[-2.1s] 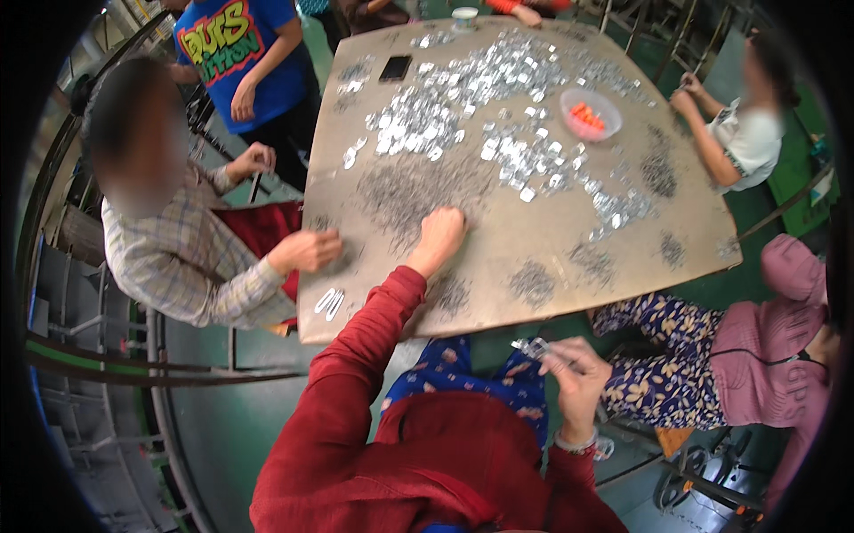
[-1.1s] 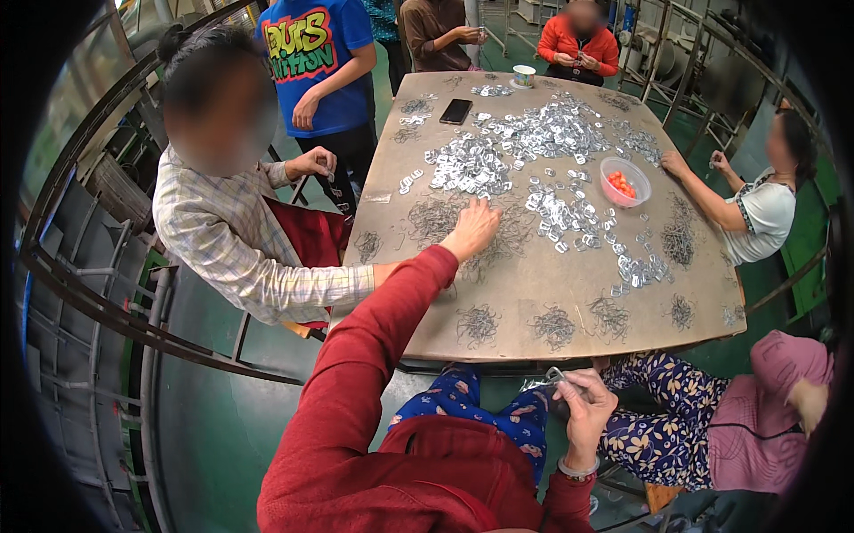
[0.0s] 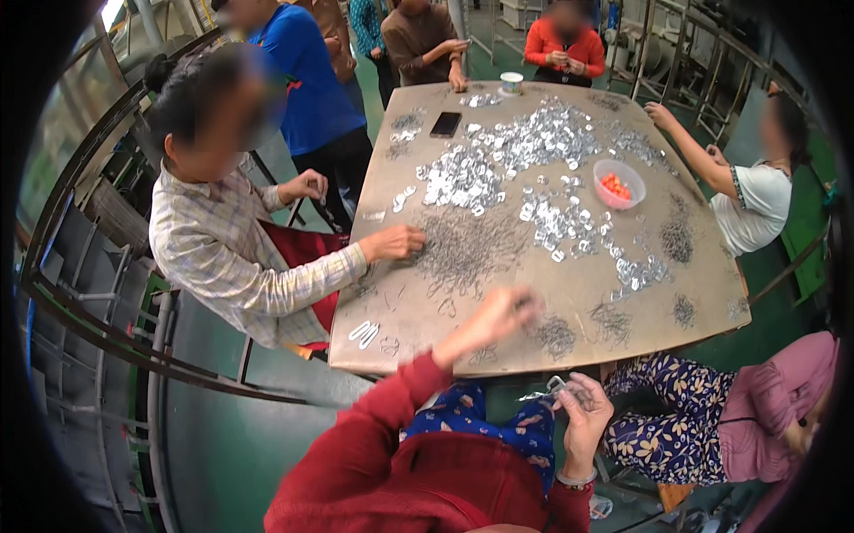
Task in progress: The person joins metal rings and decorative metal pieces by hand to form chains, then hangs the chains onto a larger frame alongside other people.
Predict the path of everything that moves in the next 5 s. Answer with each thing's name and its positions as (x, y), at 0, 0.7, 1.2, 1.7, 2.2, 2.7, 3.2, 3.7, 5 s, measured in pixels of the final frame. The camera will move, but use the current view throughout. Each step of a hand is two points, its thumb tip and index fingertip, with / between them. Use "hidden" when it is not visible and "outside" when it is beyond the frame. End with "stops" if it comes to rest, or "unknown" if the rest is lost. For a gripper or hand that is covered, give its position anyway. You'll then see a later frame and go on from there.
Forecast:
chain of silver metal pieces and rings: (548, 389) (550, 381) (552, 393) (561, 385) (567, 377) (547, 382) (540, 384) (572, 387) (556, 393)
left hand: (533, 309)/(532, 308) (544, 378)/(545, 379) (546, 396)/(549, 392) (554, 390)/(557, 385) (553, 392)/(554, 382) (511, 263)/(510, 261) (503, 250)/(507, 247) (567, 392)/(566, 384) (550, 399)/(550, 392)
right hand: (559, 391)/(568, 378) (602, 359)/(602, 348) (622, 291)/(632, 281) (587, 345)/(596, 334) (574, 381)/(580, 376) (565, 387)/(571, 383) (560, 389)/(566, 384) (571, 389)/(578, 381) (608, 258)/(610, 243)

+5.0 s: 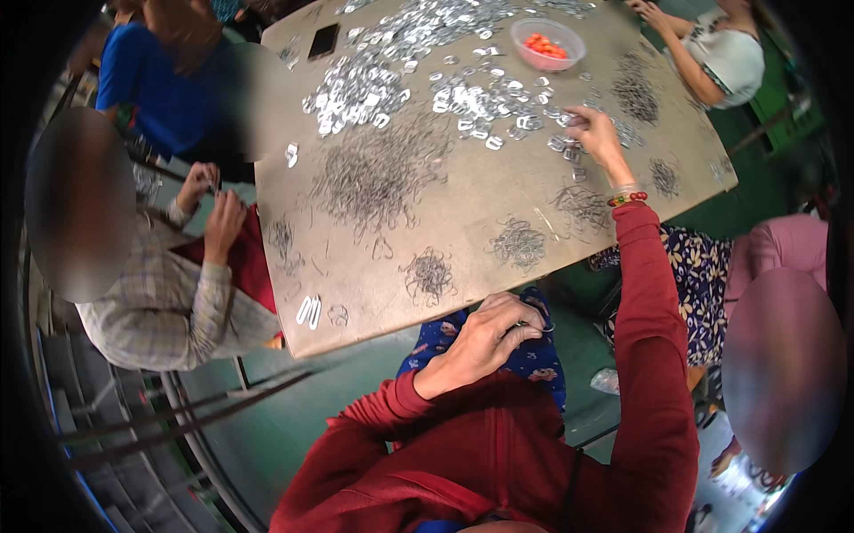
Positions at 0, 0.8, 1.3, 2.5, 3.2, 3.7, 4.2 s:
chain of silver metal pieces and rings: (544, 326) (560, 342) (583, 310) (528, 329) (548, 301) (543, 313) (549, 326)
left hand: (539, 335)/(537, 328) (547, 347)/(547, 340) (566, 324)/(566, 314) (416, 162)/(416, 155) (538, 309)/(538, 299) (537, 309)/(536, 306) (539, 326)/(542, 323)
right hand: (571, 134)/(569, 116) (558, 170)/(562, 158) (592, 316)/(596, 305) (559, 330)/(560, 323) (551, 312)/(554, 303) (595, 177)/(599, 176) (584, 216)/(584, 201)

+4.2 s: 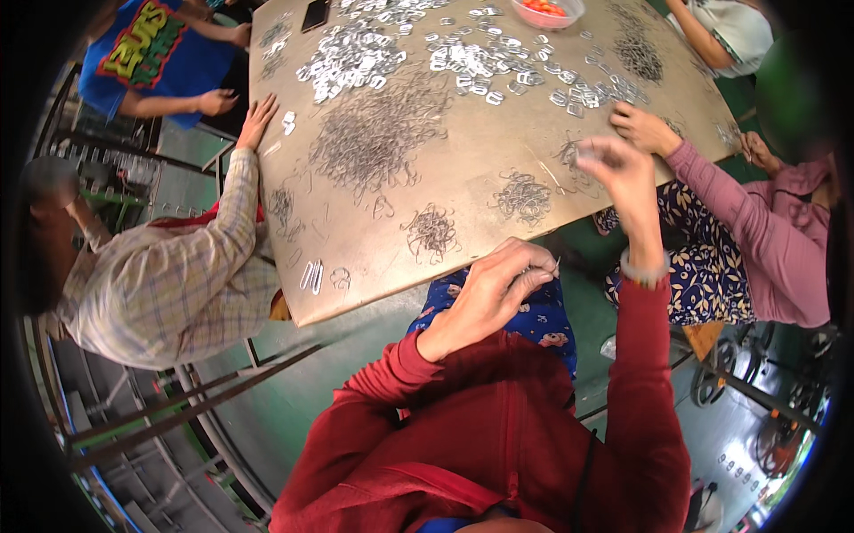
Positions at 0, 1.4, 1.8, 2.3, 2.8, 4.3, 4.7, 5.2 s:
chain of silver metal pieces and rings: (554, 270) (542, 248) (532, 261) (534, 272) (524, 264) (537, 251) (553, 247) (528, 273)
left hand: (543, 271)/(546, 267) (424, 128)/(427, 122) (411, 121)/(403, 117) (393, 101)/(394, 102) (469, 169)/(468, 166) (533, 263)/(533, 256) (540, 267)/(540, 259) (420, 141)/(422, 132)
right hand: (579, 161)/(578, 146) (551, 259)/(552, 246) (555, 264)/(557, 252) (560, 274)/(564, 263) (545, 265)/(547, 253) (554, 222)/(555, 202) (568, 252)/(571, 238) (559, 278)/(564, 270)

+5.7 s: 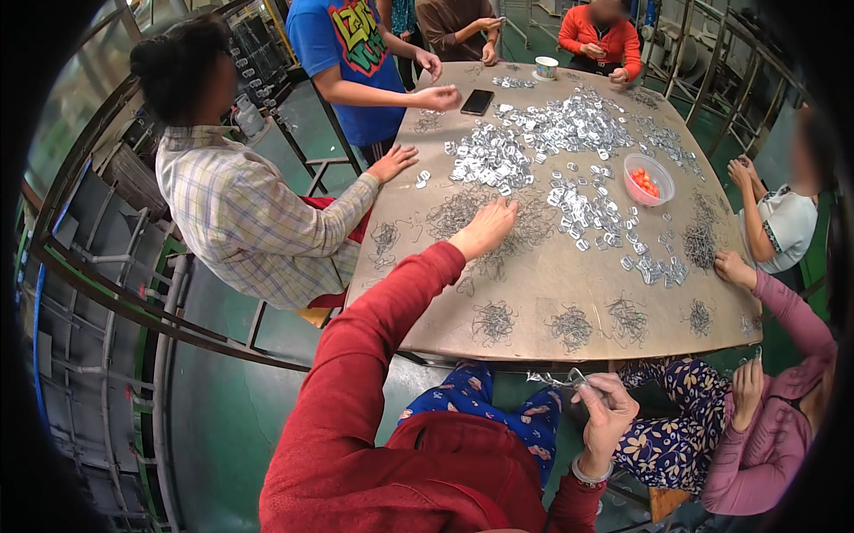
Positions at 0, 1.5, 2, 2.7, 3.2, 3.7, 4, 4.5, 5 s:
chain of silver metal pieces and rings: (562, 380) (597, 407) (583, 400) (590, 370) (568, 368) (558, 372) (565, 379) (559, 392) (580, 376)
left hand: (505, 220)/(510, 215) (587, 408)/(590, 401) (573, 402)/(574, 397) (575, 379)/(576, 371) (546, 341)/(552, 325) (515, 234)/(519, 229) (510, 212)/(512, 208) (637, 260)/(635, 257) (577, 387)/(583, 376)
right hand: (581, 388)/(587, 382) (638, 264)/(636, 257) (635, 269)/(640, 271) (597, 377)/(605, 365) (585, 379)/(590, 375) (583, 383)/(587, 378) (584, 386)/(589, 378) (572, 399)/(581, 391) (584, 387)/(589, 383)

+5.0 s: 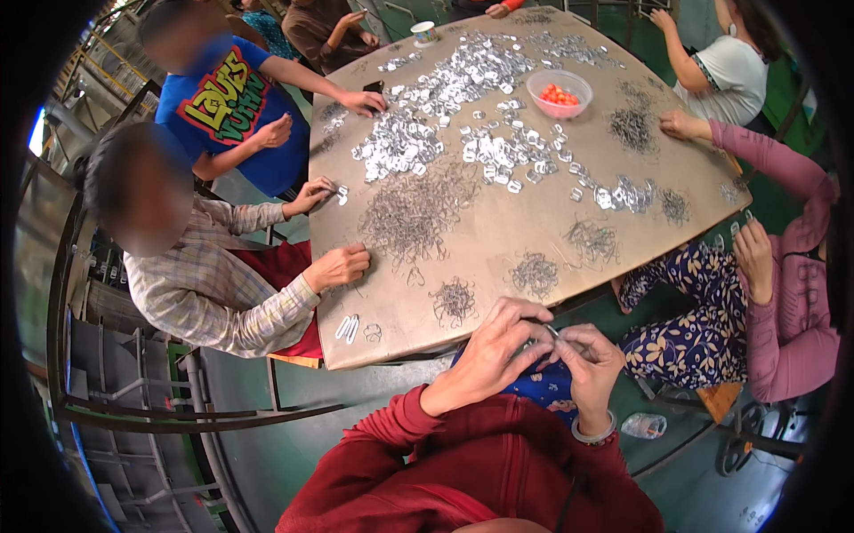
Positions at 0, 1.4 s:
chain of silver metal pieces and rings: (548, 336) (533, 324)
left hand: (547, 349)/(547, 338) (529, 333)/(528, 326)
right hand: (560, 342)/(563, 337) (597, 188)/(596, 177)

